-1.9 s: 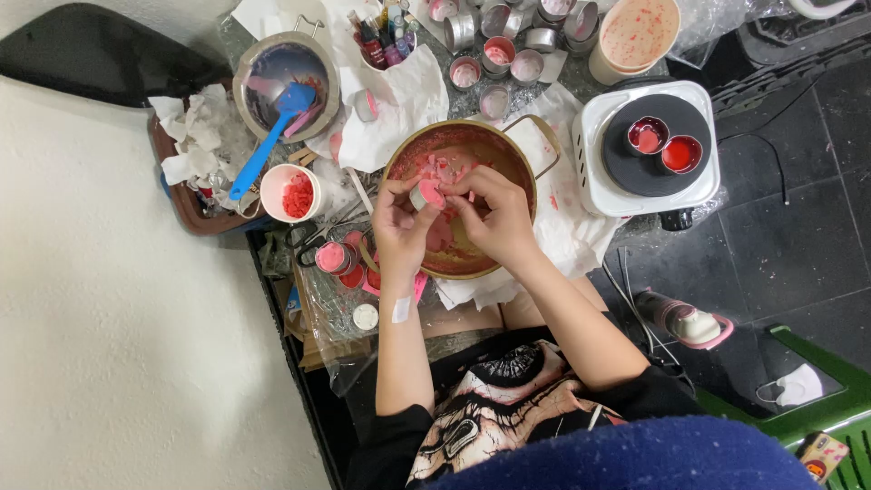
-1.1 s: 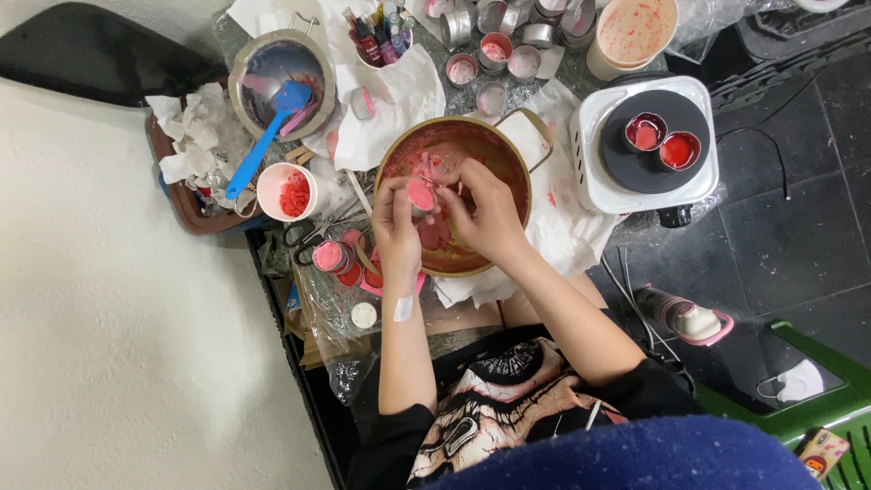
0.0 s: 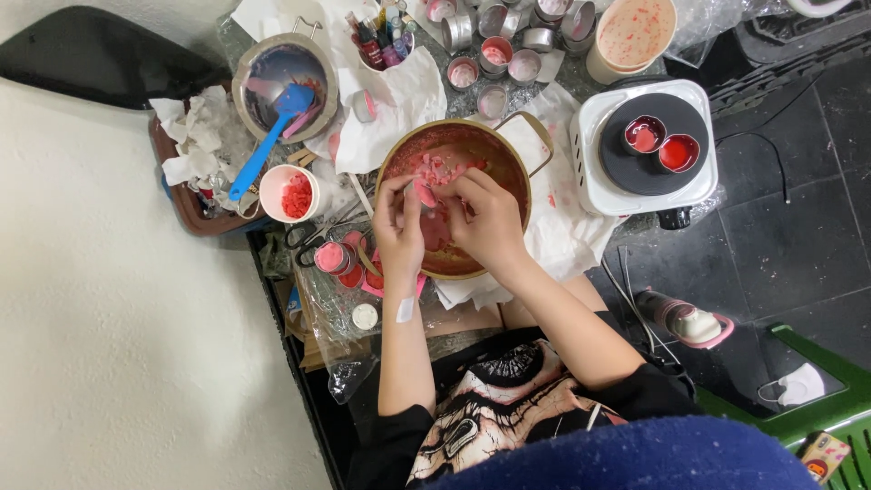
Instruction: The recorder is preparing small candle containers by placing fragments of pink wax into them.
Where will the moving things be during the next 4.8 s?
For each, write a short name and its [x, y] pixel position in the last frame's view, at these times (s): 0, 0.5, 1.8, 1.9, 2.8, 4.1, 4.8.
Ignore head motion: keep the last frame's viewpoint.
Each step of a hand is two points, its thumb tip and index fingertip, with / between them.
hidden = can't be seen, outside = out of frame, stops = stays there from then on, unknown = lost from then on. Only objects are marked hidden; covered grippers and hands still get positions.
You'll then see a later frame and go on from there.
thin metal wax scraping tool: [440, 192] hidden [437, 188] [437, 187] hidden hidden [444, 174]
left hand: [412, 189]/[415, 179] [403, 186]/[417, 194] [392, 185]/[402, 167] [392, 186]/[399, 168] [401, 190]/[408, 175] [393, 190]/[413, 187] [391, 191]/[423, 182]
right hand: [450, 198]/[440, 192] [452, 200]/[437, 193] [445, 195]/[443, 185] [447, 197]/[442, 186] [450, 198]/[447, 191] [454, 199]/[448, 195] [454, 179]/[460, 175]

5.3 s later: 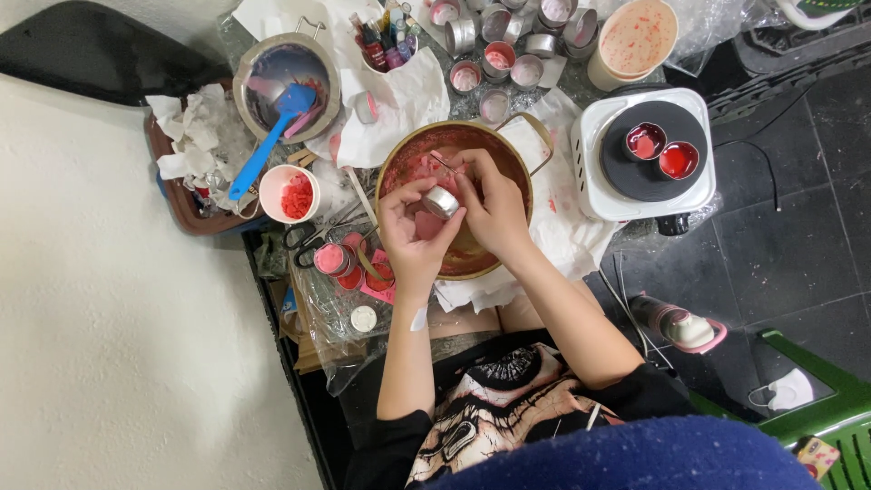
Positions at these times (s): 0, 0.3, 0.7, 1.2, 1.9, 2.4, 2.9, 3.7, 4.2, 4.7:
small metal tin of pink wax: [440, 203] [439, 201] [435, 204] [413, 193] [412, 200] [418, 205] [415, 203] [417, 204] [418, 188] [419, 189]
thin metal wax scraping tool: [445, 163] [440, 165] [443, 165] [442, 193] [439, 191] [442, 194] [440, 194] [440, 192] [437, 178] [438, 175]
left hand: [461, 213]/[417, 192] [457, 212]/[419, 192] [454, 218]/[415, 196] [389, 194]/[410, 172] [380, 195]/[410, 175] [386, 197]/[419, 184] [385, 200]/[412, 179] [381, 190]/[426, 172] [397, 193]/[404, 166] [433, 205]/[404, 173]
right hand: [458, 176]/[458, 162] [460, 184]/[441, 158] [462, 182]/[438, 154] [448, 196]/[444, 189] [445, 198]/[441, 188] [449, 200]/[439, 189] [448, 197]/[442, 191] [448, 196]/[437, 186] [469, 189]/[437, 162] [466, 187]/[438, 158]

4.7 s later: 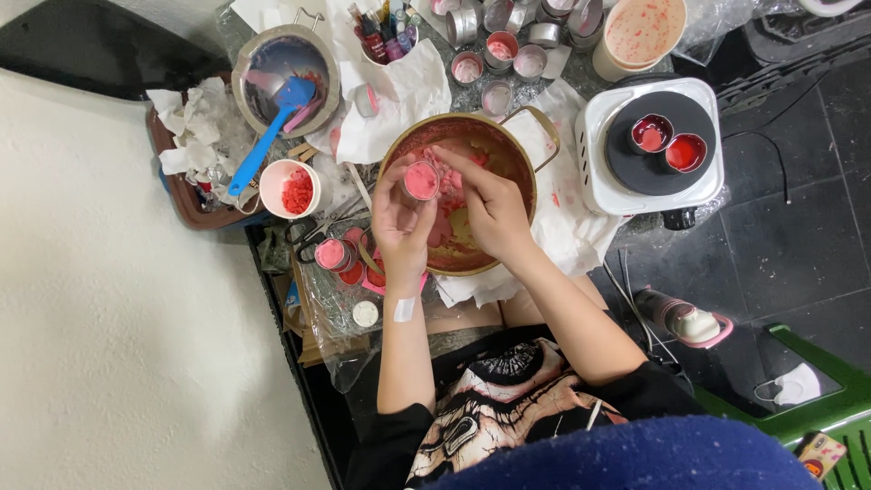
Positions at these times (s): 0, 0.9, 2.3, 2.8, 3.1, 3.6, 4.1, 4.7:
small metal tin of pink wax: [421, 182] [417, 182] [372, 268] [379, 266] stops
small metal tin of pink wax: [365, 313] [365, 313] hidden hidden [368, 306] [396, 251] [434, 189] [438, 199]
thin metal wax scraping tool: [440, 169] [439, 167] [498, 161] [486, 166] [485, 167] [474, 183] [485, 188] [466, 204]
left hand: [435, 199]/[406, 166] [425, 198]/[397, 160] [388, 281]/[354, 255] [400, 288]/[353, 261] [384, 312]/[357, 291] [394, 262]/[382, 218] [412, 189]/[437, 175] [415, 190]/[440, 177]
right hand: [468, 180]/[440, 151] [469, 185]/[436, 160] [477, 177]/[477, 148] [475, 184]/[465, 156] [474, 185]/[463, 157] [481, 200]/[477, 175] [482, 195]/[482, 186] [470, 209]/[463, 198]

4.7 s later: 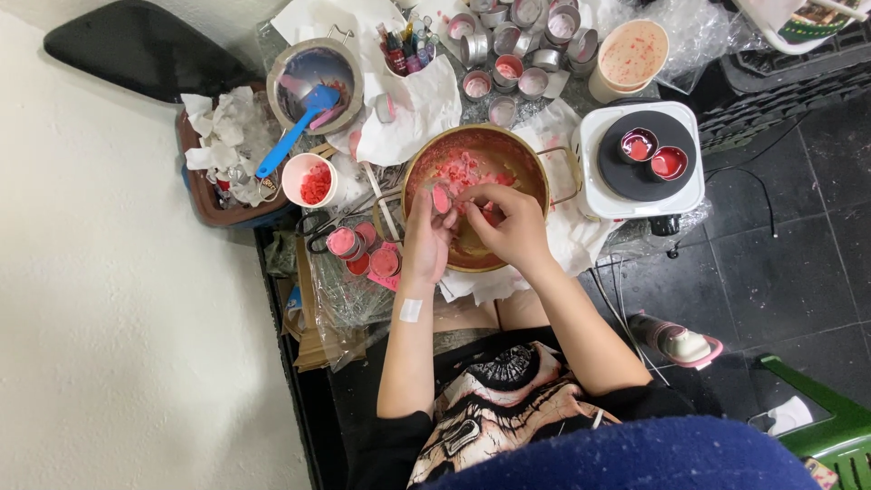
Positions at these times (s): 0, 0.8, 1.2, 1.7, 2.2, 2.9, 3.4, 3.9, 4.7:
small metal tin of pink wax: [440, 199] [444, 200] [333, 240] [331, 230] [350, 203] [363, 205] [371, 207] stops
small metal tin of pink wax: [384, 109] [384, 109] [384, 109] [384, 109] [384, 109] [390, 108] [403, 97] [450, 159] [460, 172]
thin metal wax scraping tool: [465, 203] [476, 190] [493, 195] [481, 186] [480, 194] [478, 205] [481, 189] [489, 181] [484, 181]
left hand: [419, 191]/[443, 181] [433, 201]/[443, 185] [355, 244]/[318, 244] [345, 240]/[316, 225] [360, 215]/[331, 179] [384, 116]/[387, 96] [400, 119]/[392, 85] [436, 159]/[458, 142] [440, 167]/[474, 167]
right hand: [469, 207]/[463, 197] [473, 195]/[470, 187] [500, 194]/[476, 186] [488, 196]/[470, 183] [480, 197]/[467, 183] [483, 199]/[466, 192] [486, 200]/[470, 193] [496, 185]/[490, 172] [493, 184]/[494, 175]

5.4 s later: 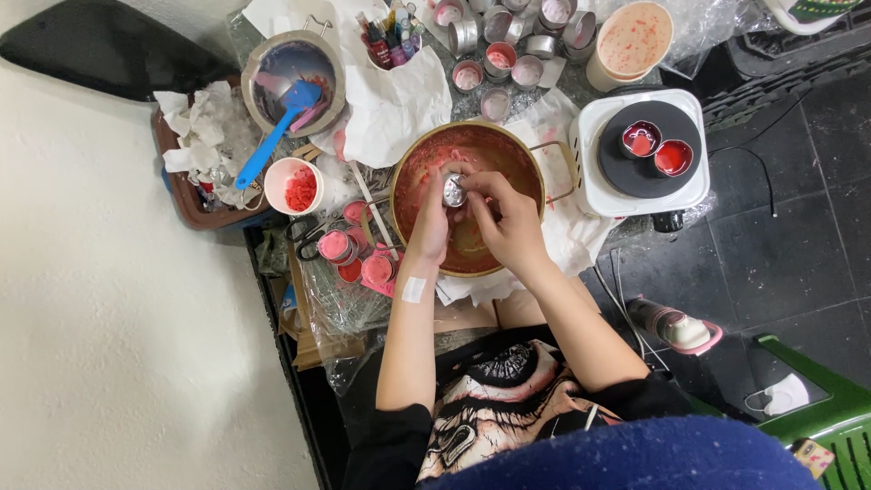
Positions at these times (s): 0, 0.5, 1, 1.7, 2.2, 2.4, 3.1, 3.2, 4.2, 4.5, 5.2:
small metal tin of pink wax: [453, 191] [452, 191] [448, 189] [446, 174] [448, 177] [445, 176] [450, 180] [453, 174] [432, 178] stops
thin metal wax scraping tool: [467, 185] [466, 186] [460, 201] [469, 191] [470, 192] [470, 185] [474, 188] [474, 188] [458, 194] [454, 199] [459, 194]
left hand: [434, 165]/[470, 174] [428, 169]/[469, 174] [420, 169]/[467, 170] [462, 191]/[436, 154] [461, 192]/[444, 158] [460, 193]/[439, 148] [468, 194]/[444, 153] [469, 191]/[443, 149] [412, 175]/[435, 158] [422, 178]/[437, 163] [419, 181]/[441, 170]
right hand: [471, 196]/[466, 184] [471, 195]/[465, 185] [466, 208]/[461, 199] [492, 195]/[466, 171] [489, 192]/[468, 178] [490, 193]/[471, 157] [482, 193]/[482, 177] [482, 191]/[484, 178] [468, 200]/[459, 189] [466, 207]/[453, 194] [471, 200]/[460, 189]

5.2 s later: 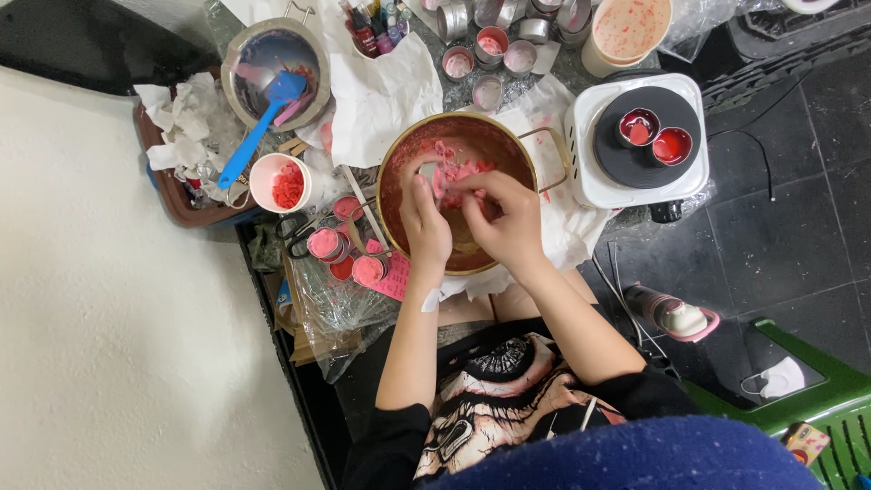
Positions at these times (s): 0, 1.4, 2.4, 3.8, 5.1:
small metal tin of pink wax: [431, 177] [439, 184] [434, 187] [433, 183] [365, 262]
left hand: [414, 177]/[437, 164] [419, 171]/[443, 166] [408, 172]/[442, 170] [418, 175]/[442, 168] [382, 274]/[346, 259]

